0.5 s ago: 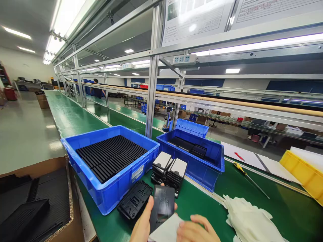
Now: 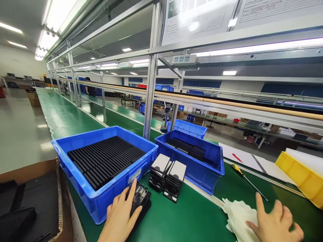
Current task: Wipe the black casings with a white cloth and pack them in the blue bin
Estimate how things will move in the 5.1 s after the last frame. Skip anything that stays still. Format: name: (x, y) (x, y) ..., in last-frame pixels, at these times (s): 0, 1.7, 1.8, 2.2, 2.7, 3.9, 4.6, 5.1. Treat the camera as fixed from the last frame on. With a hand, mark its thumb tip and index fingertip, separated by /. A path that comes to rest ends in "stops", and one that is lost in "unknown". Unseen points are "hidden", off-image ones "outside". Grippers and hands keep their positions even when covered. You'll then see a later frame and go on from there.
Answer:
black plastic casing: (138, 196) (131, 208) (131, 208) (131, 208) hidden hidden hidden hidden
black plastic casing: hidden hidden hidden (154, 220) (139, 197) (131, 206) stops
black plastic casing: hidden hidden hidden hidden hidden (169, 229) (151, 220) (139, 214)
right hand: (244, 205)/(251, 196) (185, 236)/(183, 241) (185, 238)/outside unknown

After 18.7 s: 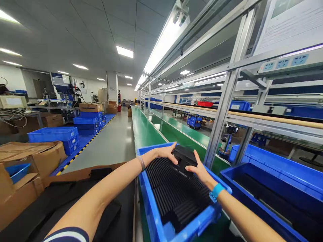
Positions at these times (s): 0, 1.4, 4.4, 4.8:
stack of black casings: (184, 160) (172, 150) (177, 158) (177, 158)
left hand: (180, 163)/(180, 143) (161, 157)/(172, 150) outside outside/(235, 216)
right hand: (186, 165)/(195, 151) (162, 161)/(178, 158) unknown

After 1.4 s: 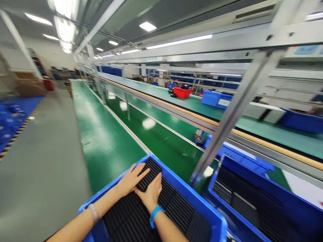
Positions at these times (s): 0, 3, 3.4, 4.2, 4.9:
stack of black casings: (149, 175) (163, 215) stops
left hand: (135, 187)/(148, 171) outside outside unknown
right hand: (137, 193)/(159, 175) outside outside unknown

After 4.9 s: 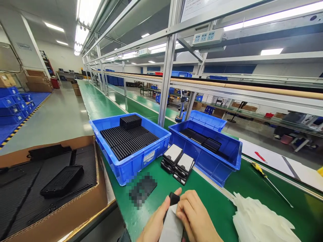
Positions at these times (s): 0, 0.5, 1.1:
black plastic casing: (172, 210) (162, 200) (148, 184)
thin white sheet: (172, 225) (165, 217) hidden
left hand: (170, 194)/(176, 190) (158, 181)/(163, 175) (150, 188)/(146, 168)
right hand: (182, 209)/(181, 215) (177, 227)/(171, 225) (218, 187)/(222, 175)

